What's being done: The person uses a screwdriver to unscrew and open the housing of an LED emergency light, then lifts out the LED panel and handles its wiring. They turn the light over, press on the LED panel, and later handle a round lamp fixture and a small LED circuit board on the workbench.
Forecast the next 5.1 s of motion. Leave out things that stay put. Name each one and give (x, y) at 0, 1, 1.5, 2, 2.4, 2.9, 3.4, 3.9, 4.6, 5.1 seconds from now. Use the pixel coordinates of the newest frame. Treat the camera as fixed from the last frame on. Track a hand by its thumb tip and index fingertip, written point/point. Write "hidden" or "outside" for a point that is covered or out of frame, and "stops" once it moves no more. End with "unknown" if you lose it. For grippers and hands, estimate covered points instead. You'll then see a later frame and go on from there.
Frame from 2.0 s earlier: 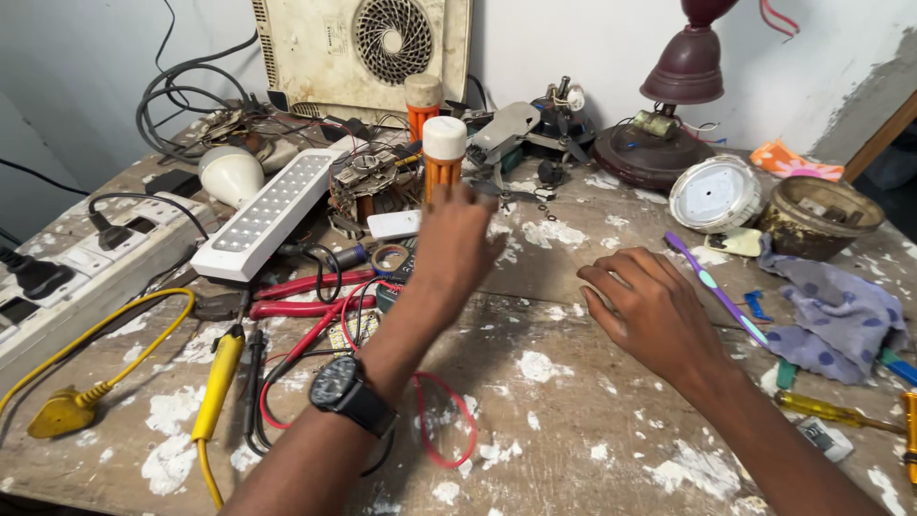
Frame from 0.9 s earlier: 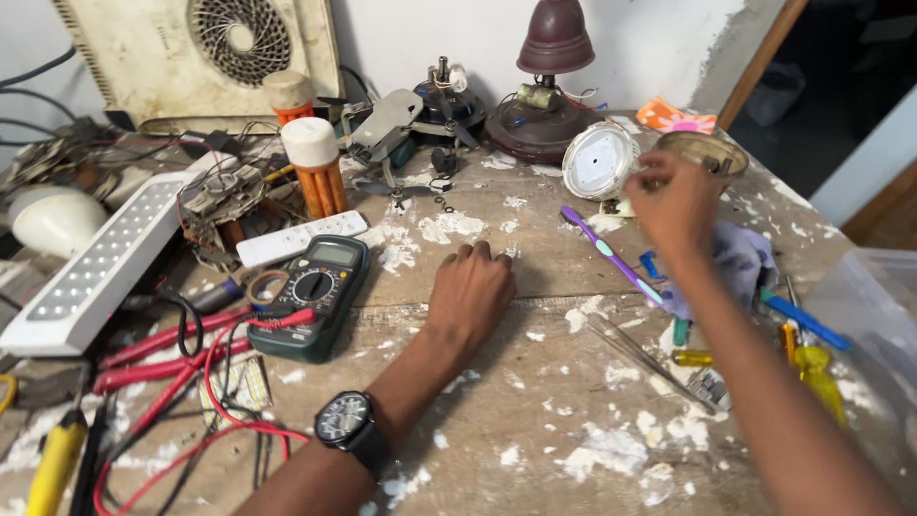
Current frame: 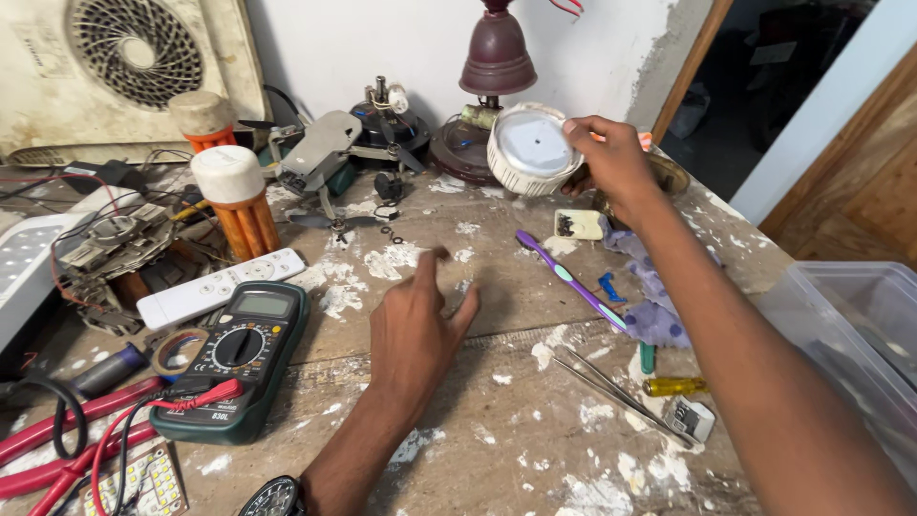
round white lamp housing: (534, 146) (485, 256) (485, 260) (474, 329) stops
small square LED circuit board: (136, 486) (136, 486) (136, 486) (136, 486) (136, 486) (136, 486) (136, 486) (136, 486) (131, 497) (220, 434)
red and black multimeter test leads: (107, 459) (107, 459) (107, 459) (107, 459) (107, 459) (107, 459) outside (221, 502) (204, 510) outside
left hand: (476, 292)/(440, 260) (498, 313)/(424, 199) (491, 314)/(432, 203) (437, 376)/(452, 260) (316, 360)/(309, 291) (185, 423)/(168, 335) outside/(158, 492) (155, 495)/(169, 435) (120, 488)/(133, 456) (87, 485)/(96, 437)
right hand: (565, 126)/(556, 136) (510, 280)/(579, 161) (469, 332)/(503, 221) (484, 389)/(456, 265) (497, 400)/(448, 279) (499, 319)/(483, 246) (230, 472)/(211, 421) (232, 459)/(183, 413) (220, 483)/(224, 430) (294, 445)/(278, 357)

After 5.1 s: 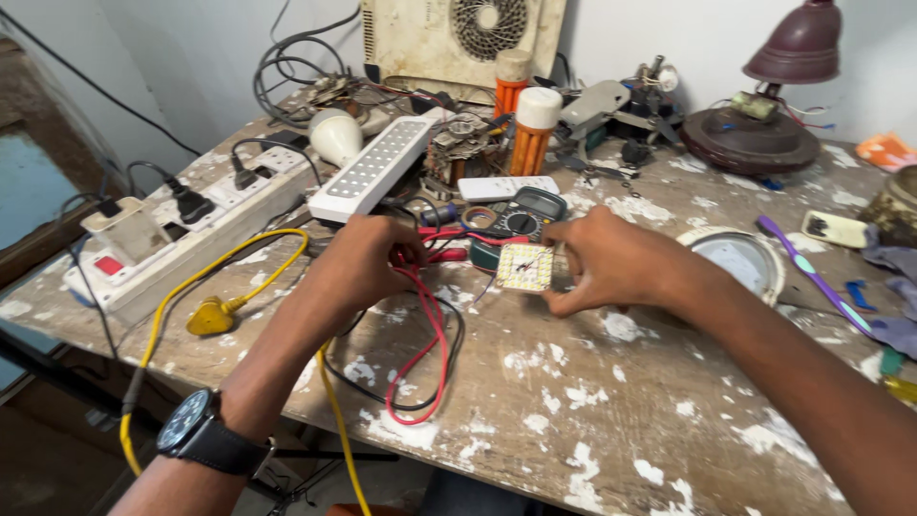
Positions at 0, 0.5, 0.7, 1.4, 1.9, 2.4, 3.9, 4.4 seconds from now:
small square LED circuit board: (524, 267) (693, 338) (708, 379) stops
red and black multimeter test leads: (428, 322) (416, 316) (416, 316) (425, 332) (400, 338) (398, 349) (417, 349) (376, 313)
left hand: (411, 283)/(423, 257) (401, 282)/(405, 258) (397, 286)/(419, 266) (395, 299)/(419, 284) (388, 299)/(408, 288) (422, 298)/(404, 296) (414, 293)/(418, 286) (550, 314)/(554, 299)
right hand: (543, 306)/(540, 248) (719, 387)/(690, 309) (735, 430)/(707, 346) (626, 352)/(618, 318) (452, 327)/(445, 311) (456, 328)/(455, 314) (454, 286)/(452, 272) (615, 292)/(612, 281)

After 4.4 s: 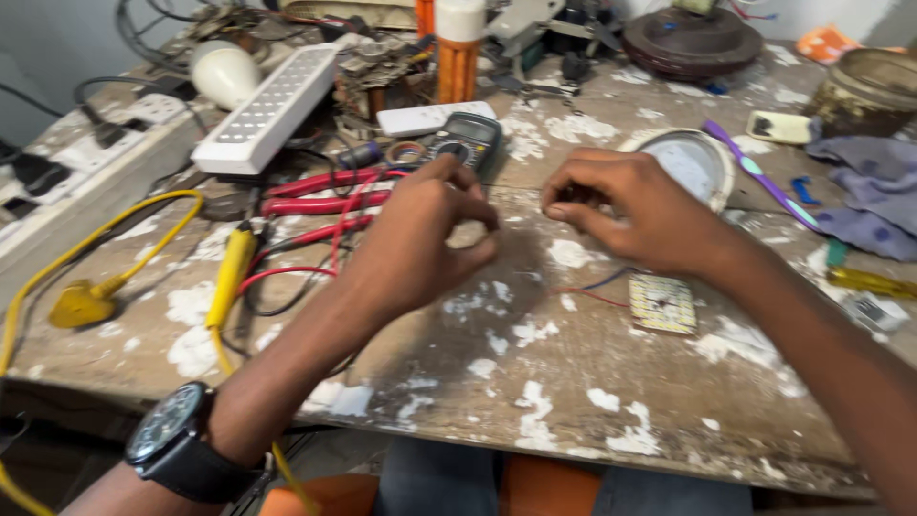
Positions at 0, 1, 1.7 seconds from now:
left hand: (489, 248)/(493, 231) (751, 335)/(768, 324) (714, 232)/(755, 174)
right hand: (557, 215)/(553, 203) (825, 352)/(796, 330) (788, 286)/(780, 267)

